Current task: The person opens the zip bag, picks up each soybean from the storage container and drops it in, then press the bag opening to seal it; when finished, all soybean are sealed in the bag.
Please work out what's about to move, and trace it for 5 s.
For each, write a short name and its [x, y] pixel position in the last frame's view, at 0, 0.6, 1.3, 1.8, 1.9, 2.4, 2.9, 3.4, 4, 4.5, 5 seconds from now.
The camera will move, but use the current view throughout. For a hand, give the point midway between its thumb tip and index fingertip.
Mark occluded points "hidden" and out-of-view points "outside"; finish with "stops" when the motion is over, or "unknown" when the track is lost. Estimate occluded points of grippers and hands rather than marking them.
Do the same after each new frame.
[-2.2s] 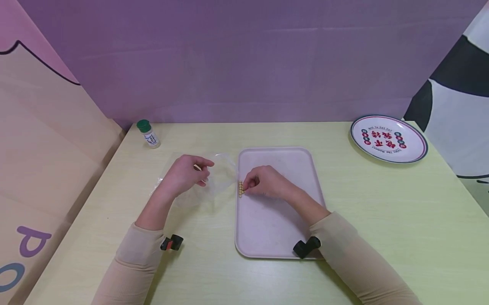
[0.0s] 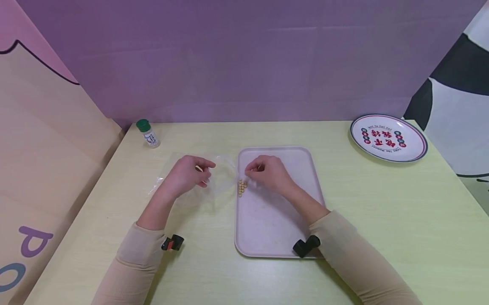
yellow soybean: [246, 174] [242, 174] [238, 179] hidden hidden hidden hidden hidden hidden hidden hidden
right hand: [256, 173] [252, 173] [249, 179] [249, 180] [249, 179] [251, 177] [252, 177] [254, 182] [254, 185] stops

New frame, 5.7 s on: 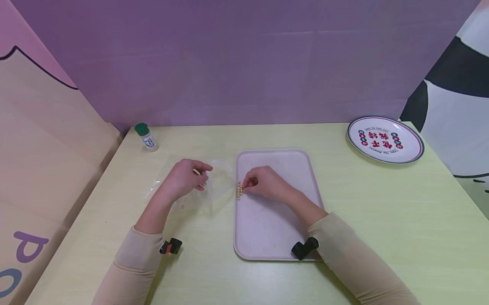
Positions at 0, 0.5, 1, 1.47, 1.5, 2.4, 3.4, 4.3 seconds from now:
yellow soybean: [243, 190] [243, 188] [243, 184] [243, 180] [243, 179] [237, 178] [235, 180] hidden
right hand: [254, 189] [255, 187] [254, 184] [254, 180] [254, 179] [249, 178] [247, 180] [251, 179]

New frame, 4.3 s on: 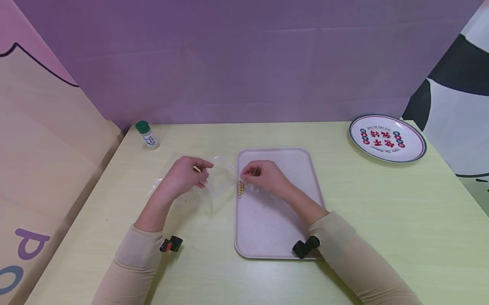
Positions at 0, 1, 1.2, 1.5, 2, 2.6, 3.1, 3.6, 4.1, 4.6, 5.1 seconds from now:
yellow soybean: hidden hidden hidden hidden [245, 186] [245, 185] [244, 183] [244, 176] [242, 173] [239, 177] [237, 181]

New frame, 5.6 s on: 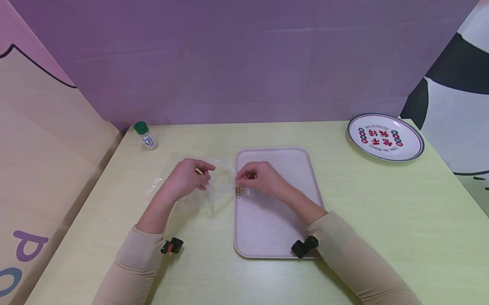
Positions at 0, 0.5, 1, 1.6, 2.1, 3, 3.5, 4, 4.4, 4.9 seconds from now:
yellow soybean: hidden hidden hidden hidden hidden [240, 194] [240, 192] [241, 186] [241, 181] [241, 177]
right hand: [247, 181] [251, 176] [251, 183] [251, 190] [251, 192] [251, 193] [252, 192] [252, 187] [252, 182] [252, 178]

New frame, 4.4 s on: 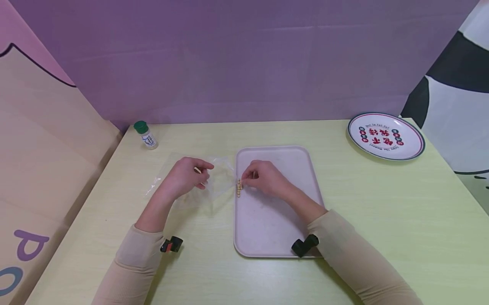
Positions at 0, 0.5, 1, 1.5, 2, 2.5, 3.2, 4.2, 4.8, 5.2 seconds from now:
right hand: [252, 181] [252, 177] [252, 172] [249, 175] [247, 179] [246, 181] [251, 176] [252, 187] stops

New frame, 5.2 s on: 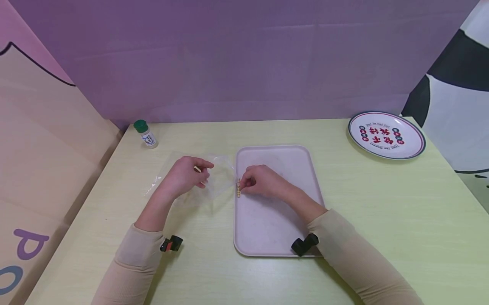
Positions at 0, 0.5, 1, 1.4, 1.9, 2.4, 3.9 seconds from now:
yellow soybean: [241, 189] [241, 183] [243, 175] [243, 172] [240, 172] [238, 174] [235, 179]
right hand: [252, 190] [252, 183] [254, 176] [253, 172] [251, 173] [249, 174] [247, 178]

